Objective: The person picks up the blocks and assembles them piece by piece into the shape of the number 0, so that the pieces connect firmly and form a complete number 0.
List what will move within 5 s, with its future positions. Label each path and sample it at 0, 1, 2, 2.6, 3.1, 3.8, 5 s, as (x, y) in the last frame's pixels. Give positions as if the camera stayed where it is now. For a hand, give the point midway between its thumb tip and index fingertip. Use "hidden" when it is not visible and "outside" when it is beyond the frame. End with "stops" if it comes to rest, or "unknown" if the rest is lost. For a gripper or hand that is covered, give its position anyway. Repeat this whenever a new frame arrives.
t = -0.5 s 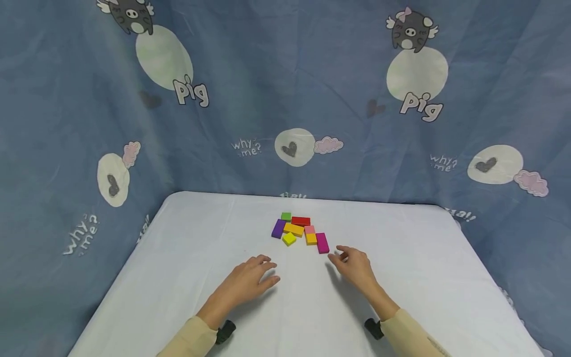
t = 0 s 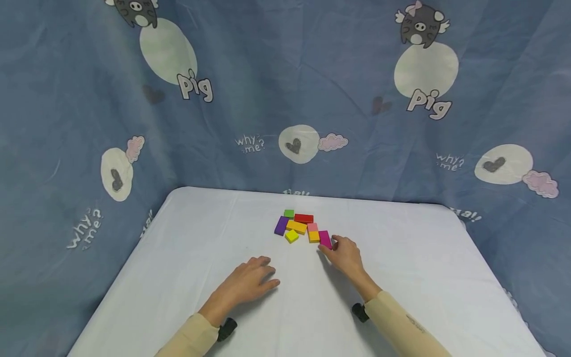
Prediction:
magenta rectangular block: (325, 240) (328, 242) (317, 259) (312, 269) (307, 278) (303, 284) (298, 298)
left hand: (268, 276) (271, 265) (276, 251) (281, 241) (282, 236) stops
right hand: (317, 241) (320, 245) (312, 264) (307, 272) (303, 281) (299, 286) (295, 299)

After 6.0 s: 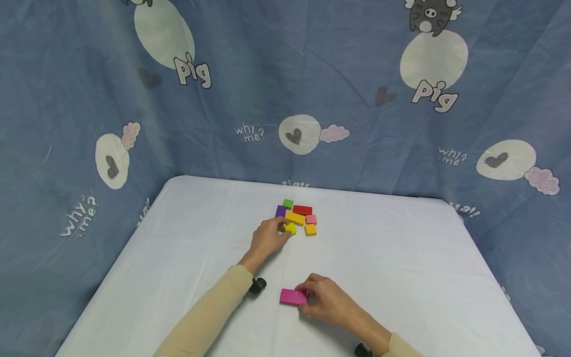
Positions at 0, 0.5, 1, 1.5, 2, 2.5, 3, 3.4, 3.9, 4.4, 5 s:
yellow square block: (290, 228) (290, 228) (289, 229) (287, 229) (285, 229) (282, 232) (282, 237) (281, 243) (277, 255) (274, 267) (275, 277)
left hand: (281, 227) (280, 228) (279, 227) (277, 227) (276, 225) (274, 230) (272, 235) (270, 240) (265, 253) (263, 264) (263, 274)

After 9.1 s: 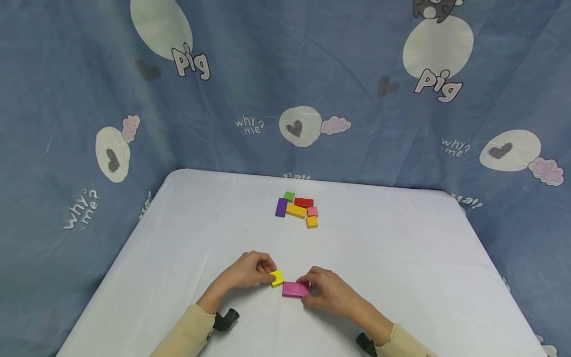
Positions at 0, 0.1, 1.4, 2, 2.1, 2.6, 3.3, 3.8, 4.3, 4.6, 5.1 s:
left hand: (267, 275) (267, 275) (279, 299) stops
right hand: (292, 290) (292, 290) (306, 251) (307, 226) (307, 224) (303, 220) (301, 220) (300, 222) (302, 225) stops

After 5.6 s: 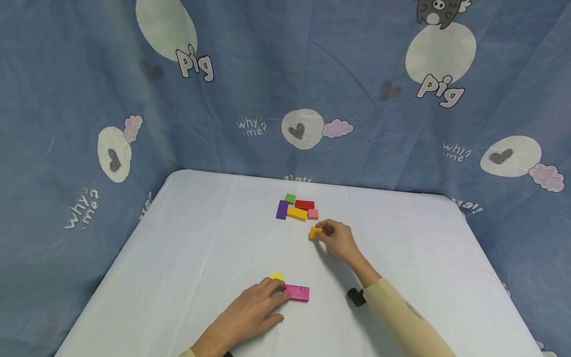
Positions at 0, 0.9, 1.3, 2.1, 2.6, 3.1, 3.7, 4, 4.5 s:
orange square block: (315, 233) (315, 246) (316, 252) (316, 262) (317, 269) (315, 276) (315, 279) stops
right hand: (307, 230) (307, 244) (308, 250) (309, 260) (309, 266) (308, 272) (308, 274) stops

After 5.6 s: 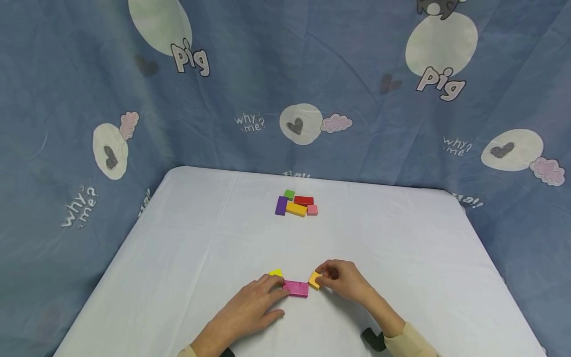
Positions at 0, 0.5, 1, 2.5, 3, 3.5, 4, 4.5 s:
right hand: (308, 276) (307, 276) (307, 276) (295, 304) stops

